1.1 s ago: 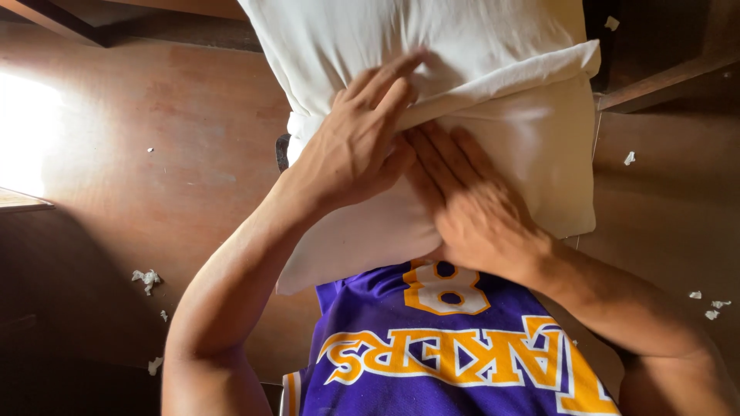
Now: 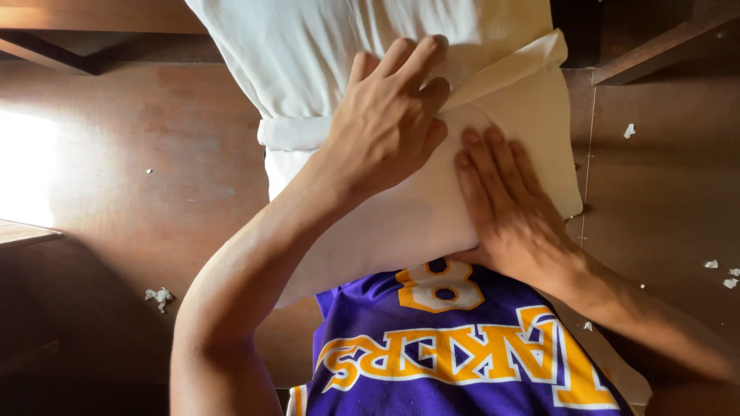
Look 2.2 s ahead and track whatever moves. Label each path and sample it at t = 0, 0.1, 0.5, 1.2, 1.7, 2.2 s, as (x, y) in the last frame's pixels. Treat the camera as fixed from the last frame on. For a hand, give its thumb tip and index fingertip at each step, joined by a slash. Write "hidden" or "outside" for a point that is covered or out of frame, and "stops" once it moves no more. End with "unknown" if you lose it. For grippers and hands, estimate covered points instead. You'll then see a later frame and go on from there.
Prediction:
white pillowcase: (376, 52) (376, 52) (370, 52) (370, 50) (370, 47) (331, 40)
cream pillow: (422, 191) (417, 198) (405, 205) stops
left hand: (436, 117)/(434, 94) (435, 124)/(452, 102) (427, 145)/(493, 105) (474, 129)/(514, 96) (478, 122)/(514, 74) (542, 94)/(521, 79)
right hand: (457, 234)/(464, 152) (471, 211)/(487, 138) (453, 197)/(462, 109) (475, 212)/(489, 123) (496, 233)/(526, 126) (489, 223)/(520, 116)

